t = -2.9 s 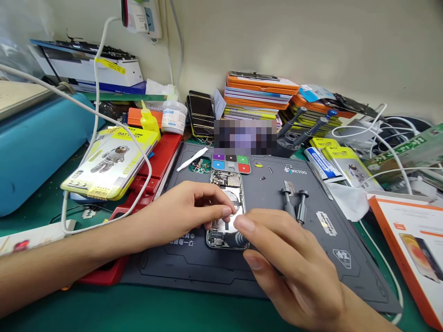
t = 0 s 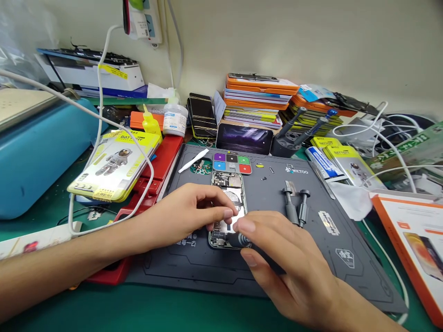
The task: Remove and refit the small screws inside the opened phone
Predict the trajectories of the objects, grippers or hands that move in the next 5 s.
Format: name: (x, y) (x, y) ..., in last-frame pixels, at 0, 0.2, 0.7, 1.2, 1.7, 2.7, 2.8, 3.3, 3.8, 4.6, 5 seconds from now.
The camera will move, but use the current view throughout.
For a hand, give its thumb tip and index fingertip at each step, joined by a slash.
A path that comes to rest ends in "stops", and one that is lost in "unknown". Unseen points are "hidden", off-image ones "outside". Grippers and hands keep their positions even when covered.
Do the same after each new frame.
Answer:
gray precision screwdriver: (245, 240) (245, 240) (245, 239) (245, 238) (245, 240) (272, 224) (292, 204) (280, 198) (275, 198) (266, 195) (266, 196)
left hand: (240, 213)/(237, 218) (238, 213)/(237, 218) (237, 213)/(236, 219) (239, 213)/(237, 218) (237, 212)/(236, 218) (235, 216)/(238, 219) (234, 216)/(238, 219) (234, 217)/(239, 222) (235, 218)/(240, 223) (237, 224)/(239, 226) (236, 224)/(238, 228)
right hand: (254, 247)/(231, 228) (253, 246)/(231, 227) (252, 246)/(232, 223) (251, 244)/(231, 225) (249, 246)/(231, 224) (261, 232)/(284, 191) (276, 216)/(313, 169) (272, 208)/(299, 166) (268, 209)/(291, 166) (266, 197)/(279, 163) (264, 198)/(279, 164)

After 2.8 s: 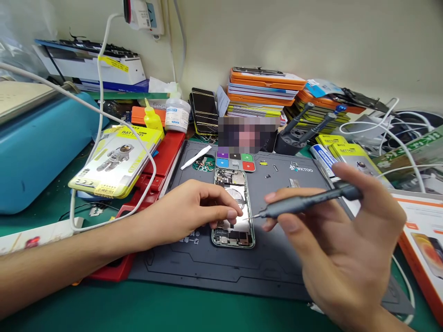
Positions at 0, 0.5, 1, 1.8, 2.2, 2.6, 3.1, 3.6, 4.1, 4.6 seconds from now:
gray precision screwdriver: (301, 203) (288, 196) (282, 196) (271, 193) stops
left hand: (238, 214)/(242, 217) (237, 215)/(243, 221) (239, 216)/(244, 221) (241, 223)/(243, 225) (240, 222)/(242, 226) (240, 223)/(243, 226) (244, 224)/(244, 227) (245, 227)/(245, 228) (244, 225)/(246, 228) (246, 228)/(249, 228)
right hand: (282, 214)/(326, 165) (279, 207)/(309, 163) (275, 207)/(301, 163) (272, 195)/(286, 160) (270, 195)/(286, 161) (270, 196)/(280, 163) (269, 195)/(277, 163) stops

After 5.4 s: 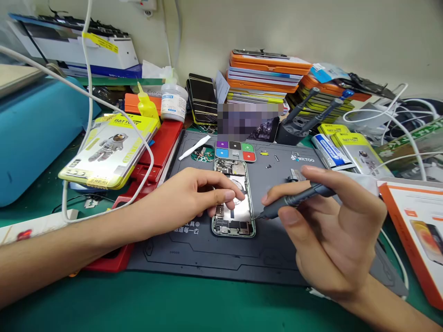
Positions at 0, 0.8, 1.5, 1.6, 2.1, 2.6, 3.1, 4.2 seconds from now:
gray precision screwdriver: (291, 201) (284, 218) (304, 202) (306, 198) (298, 196) (300, 196) (299, 194) (283, 188)
left hand: (238, 196)/(243, 203) (240, 197)/(244, 205) (246, 214)/(249, 220) (248, 217)/(249, 222) (248, 223)/(249, 227) (249, 222)/(248, 224) (250, 217)/(247, 223) (250, 221)/(249, 223)
right hand: (278, 209)/(309, 168) (273, 231)/(272, 195) (290, 208)/(325, 164) (296, 200)/(337, 157) (289, 202)/(333, 156) (289, 203)/(339, 156) (289, 202)/(338, 154) (291, 183)/(303, 149)

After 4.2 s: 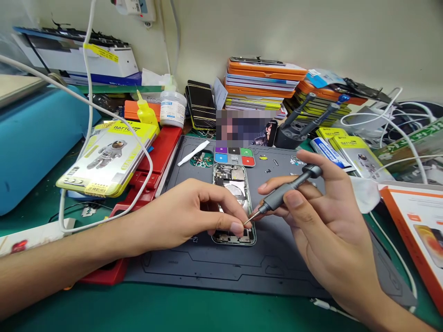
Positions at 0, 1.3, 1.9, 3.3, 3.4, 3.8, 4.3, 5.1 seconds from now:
gray precision screwdriver: (281, 194) (282, 220) (272, 224) (268, 227) (267, 227) (269, 221) (285, 190) (277, 191)
left hand: (249, 228)/(248, 230) (240, 211)/(243, 217) (239, 211)/(242, 217) (248, 220)/(239, 225) (248, 221)/(238, 224) (239, 217)/(239, 221) (239, 212)/(243, 213) (241, 214)/(243, 216)
right hand: (289, 188)/(300, 154) (268, 230)/(279, 194) (265, 238)/(266, 195) (268, 228)/(258, 203) (265, 229)/(256, 203) (261, 227)/(266, 196) (295, 181)/(304, 154) (280, 186)/(289, 163)

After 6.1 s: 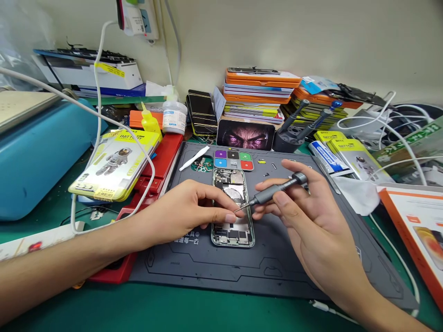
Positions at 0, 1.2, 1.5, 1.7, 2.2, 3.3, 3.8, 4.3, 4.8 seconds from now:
gray precision screwdriver: (271, 193) (270, 193) (268, 193) (268, 193) (268, 194) (262, 202) (245, 230) (242, 228) (234, 237)
left hand: (242, 217)/(244, 217) (243, 221)/(244, 221) (242, 221)/(243, 221) (241, 223)/(245, 222) (241, 222)/(243, 222) (237, 203)/(239, 204) (230, 189)/(239, 195) (230, 193)/(236, 200) (231, 195)/(237, 202)
right hand: (281, 189)/(284, 164) (278, 186)/(281, 163) (277, 186)/(279, 163) (277, 186)/(277, 163) (273, 186)/(275, 163) (267, 201)/(280, 162) (240, 243)/(247, 203) (238, 243)/(241, 206) (241, 254)/(225, 212)

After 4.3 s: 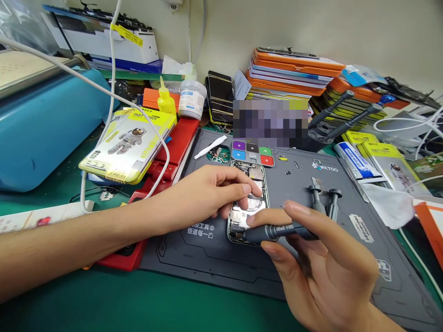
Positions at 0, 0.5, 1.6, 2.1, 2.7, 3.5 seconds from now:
gray precision screwdriver: (275, 232) (270, 243) (269, 249) (267, 250) (266, 247) (273, 245)
right hand: (262, 247)/(286, 209) (268, 260)/(275, 215) (286, 255)/(278, 223) (287, 258)/(290, 235) (280, 257)/(258, 235) (275, 256)/(274, 219)

